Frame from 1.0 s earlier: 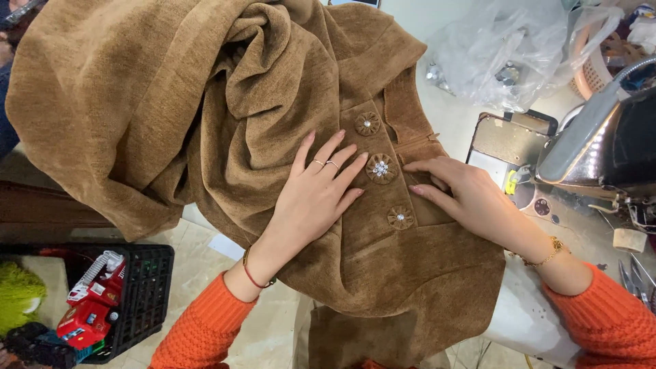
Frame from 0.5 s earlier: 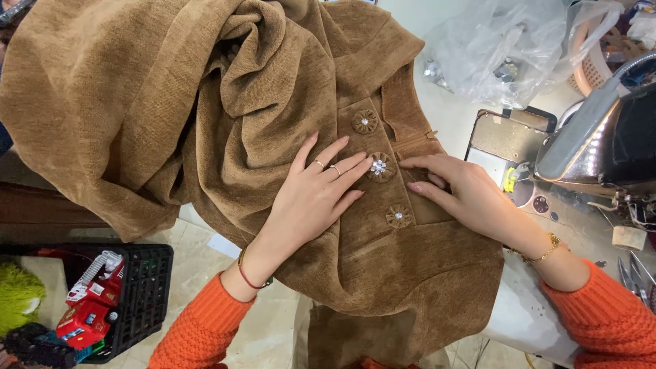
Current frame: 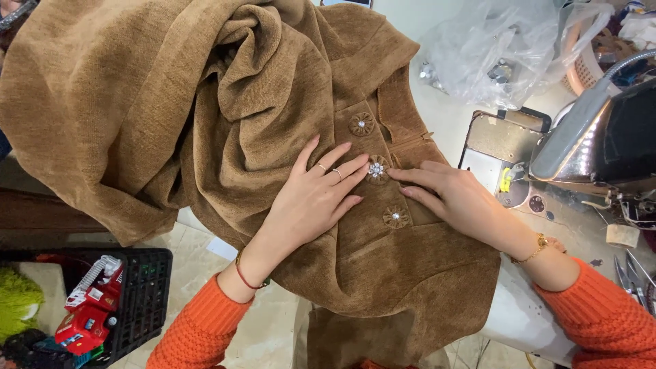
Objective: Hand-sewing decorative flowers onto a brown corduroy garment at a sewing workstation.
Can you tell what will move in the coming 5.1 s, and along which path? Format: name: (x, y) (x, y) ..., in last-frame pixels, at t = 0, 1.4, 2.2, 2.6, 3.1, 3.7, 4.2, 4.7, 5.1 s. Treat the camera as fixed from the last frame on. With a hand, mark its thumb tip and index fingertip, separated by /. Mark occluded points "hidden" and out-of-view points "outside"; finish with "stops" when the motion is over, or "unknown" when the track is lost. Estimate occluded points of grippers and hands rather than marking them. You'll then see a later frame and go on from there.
brown fabric flower with large rhinestone center: (376, 169) (378, 168) (382, 172) (382, 172) (382, 172) (395, 174) (594, 304) (606, 300) (606, 300)
small brown fabric flower: (362, 124) (362, 124) (362, 124) (362, 124) (371, 132) (388, 172) (600, 309) outside outside
small brown fabric flower: (395, 216) (395, 216) (395, 216) (401, 217) (407, 213) (655, 281) outside stops
left hand: (363, 195)/(369, 166) (372, 204)/(379, 176) (372, 205)/(376, 175) (363, 172)/(363, 148) (384, 148)/(386, 134) (408, 186)/(416, 177) (606, 329)/(606, 317) (603, 337)/(615, 314) (469, 278)/(485, 256)
right hand: (403, 189)/(391, 173) (404, 169)/(394, 146) (418, 170)/(408, 150) (405, 232)/(408, 210) (419, 243)/(420, 210) outside outside outside outside

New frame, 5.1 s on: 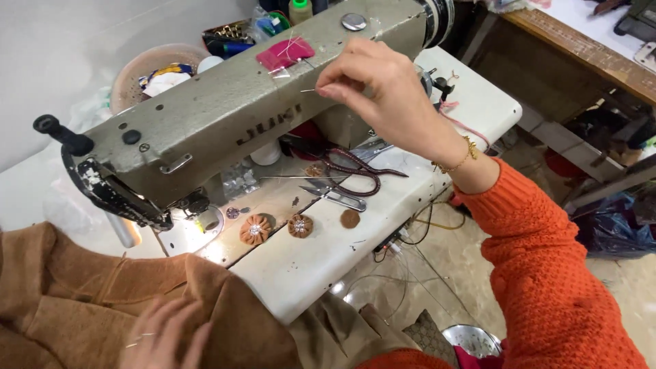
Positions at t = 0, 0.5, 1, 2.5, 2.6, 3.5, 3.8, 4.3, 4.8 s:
brown corduroy garment: (102, 318) (102, 318) (102, 318) outside outside outside outside stops
threaded hand-sewing needle: (310, 90) (315, 59) hidden (152, 329) (153, 329) (151, 354) (157, 359) (294, 273) (318, 261)
left hand: (209, 324)/(197, 303) (177, 346)/(152, 314) outside (76, 356)/outside (71, 355)/outside (93, 333)/(66, 311) (134, 332)/(115, 299) (135, 305)/(104, 268) (145, 192)/(110, 155)
right hand: (319, 87)/(323, 87) (317, 64)/(320, 61) (317, 67)/(323, 69) (135, 342)/(151, 336) (136, 343)/(152, 337) (128, 367)/(147, 359) (139, 366)/(152, 361) (286, 280)/(285, 283) (314, 260)/(312, 257)

